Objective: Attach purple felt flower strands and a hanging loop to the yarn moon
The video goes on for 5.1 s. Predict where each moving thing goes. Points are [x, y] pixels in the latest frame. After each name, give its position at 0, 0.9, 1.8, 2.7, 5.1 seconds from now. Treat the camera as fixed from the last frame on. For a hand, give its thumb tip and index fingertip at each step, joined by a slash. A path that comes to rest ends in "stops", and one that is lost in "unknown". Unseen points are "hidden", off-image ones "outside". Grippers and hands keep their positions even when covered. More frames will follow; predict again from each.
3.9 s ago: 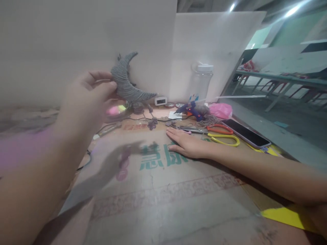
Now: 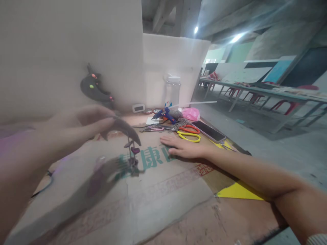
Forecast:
right hand: [168, 150]/[161, 143] [166, 142]/[166, 139] [166, 148]/[160, 136] [192, 187]/[172, 163] [174, 188]/[181, 199]

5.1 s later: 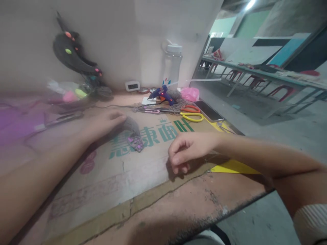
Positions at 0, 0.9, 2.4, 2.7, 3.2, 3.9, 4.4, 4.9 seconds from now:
gray yarn crescent moon with dangling flowers: [131, 125] [136, 108] [117, 83] [122, 89] [117, 87] [135, 102] [128, 95] [138, 97]
left hand: [128, 118]/[127, 120] [129, 110]/[139, 106] [116, 92]/[113, 102] [122, 99]/[119, 105] [114, 89]/[112, 102] [131, 107]/[128, 116] [125, 100]/[122, 111] [143, 114]/[145, 116]
right hand: [171, 166]/[177, 175] [152, 126]/[148, 127] [144, 142]/[141, 125] [149, 130]/[148, 130] [148, 124]/[150, 125] [148, 126]/[152, 132] [154, 115]/[147, 112] [155, 112]/[155, 118]

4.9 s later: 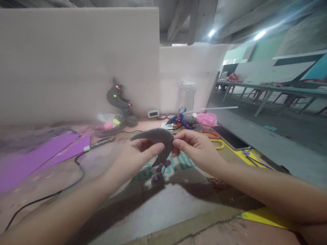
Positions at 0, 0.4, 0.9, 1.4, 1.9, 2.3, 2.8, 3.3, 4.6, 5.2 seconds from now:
gray yarn crescent moon with dangling flowers: [162, 140] [156, 134] [158, 138] [155, 157] [158, 164] stops
small purple felt flower on a yarn strand: hidden hidden hidden [155, 135] [159, 133] [161, 133] [158, 139] [160, 147] [159, 150] [159, 151]
left hand: [163, 143]/[164, 144] [159, 137]/[158, 145] [160, 141]/[155, 146] [157, 155]/[147, 165] [159, 133]/[159, 135] [162, 132]/[160, 134] [158, 138]/[157, 137] [153, 149]/[159, 151] [159, 152]/[159, 156] [160, 149]/[156, 158]
right hand: [172, 142]/[173, 147] [183, 119]/[184, 126] [197, 113]/[199, 118] [192, 125]/[190, 126] [173, 132]/[173, 134] [169, 131]/[169, 133] [170, 128]/[170, 128] [178, 130]/[174, 131] [180, 133]/[182, 144] [205, 102]/[206, 114]

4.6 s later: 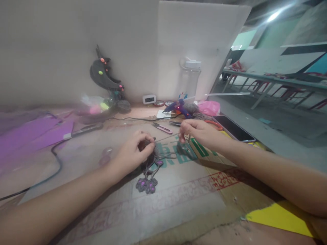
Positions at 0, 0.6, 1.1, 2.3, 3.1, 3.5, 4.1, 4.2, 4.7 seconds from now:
small purple felt flower on a yarn strand: [154, 141] [153, 142] [154, 142] [156, 143] [157, 143] [152, 142] [158, 148] [159, 149] [162, 147]
left hand: [153, 143]/[153, 147] [155, 140]/[150, 150] [155, 140]/[152, 146] [155, 140]/[153, 146] [157, 143]/[157, 147] [149, 138]/[154, 134] [153, 150]/[161, 144] [154, 151]/[162, 144] [160, 146]/[162, 149]
right hand: [180, 121]/[182, 135] [214, 84]/[212, 100] [210, 101]/[218, 107] [187, 208]/[165, 178] [177, 130]/[171, 126] [175, 130]/[170, 128] [162, 152]/[160, 145] [162, 153]/[160, 148] [167, 149]/[166, 150]

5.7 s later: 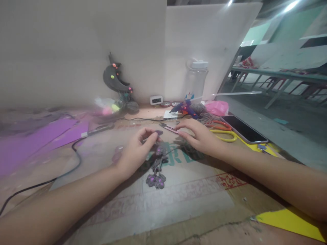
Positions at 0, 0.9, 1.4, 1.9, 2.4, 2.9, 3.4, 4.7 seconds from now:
blue hot glue gun: [182, 107] [184, 106] [194, 109] [196, 137] [194, 137] [194, 137] [194, 137] [197, 101]
right hand: [179, 134]/[175, 130] [183, 110]/[185, 108] [188, 117]/[187, 119] [188, 144]/[190, 144] [187, 143]/[188, 143] [187, 143]/[188, 144] [186, 143]/[187, 144] [195, 107]/[195, 109]

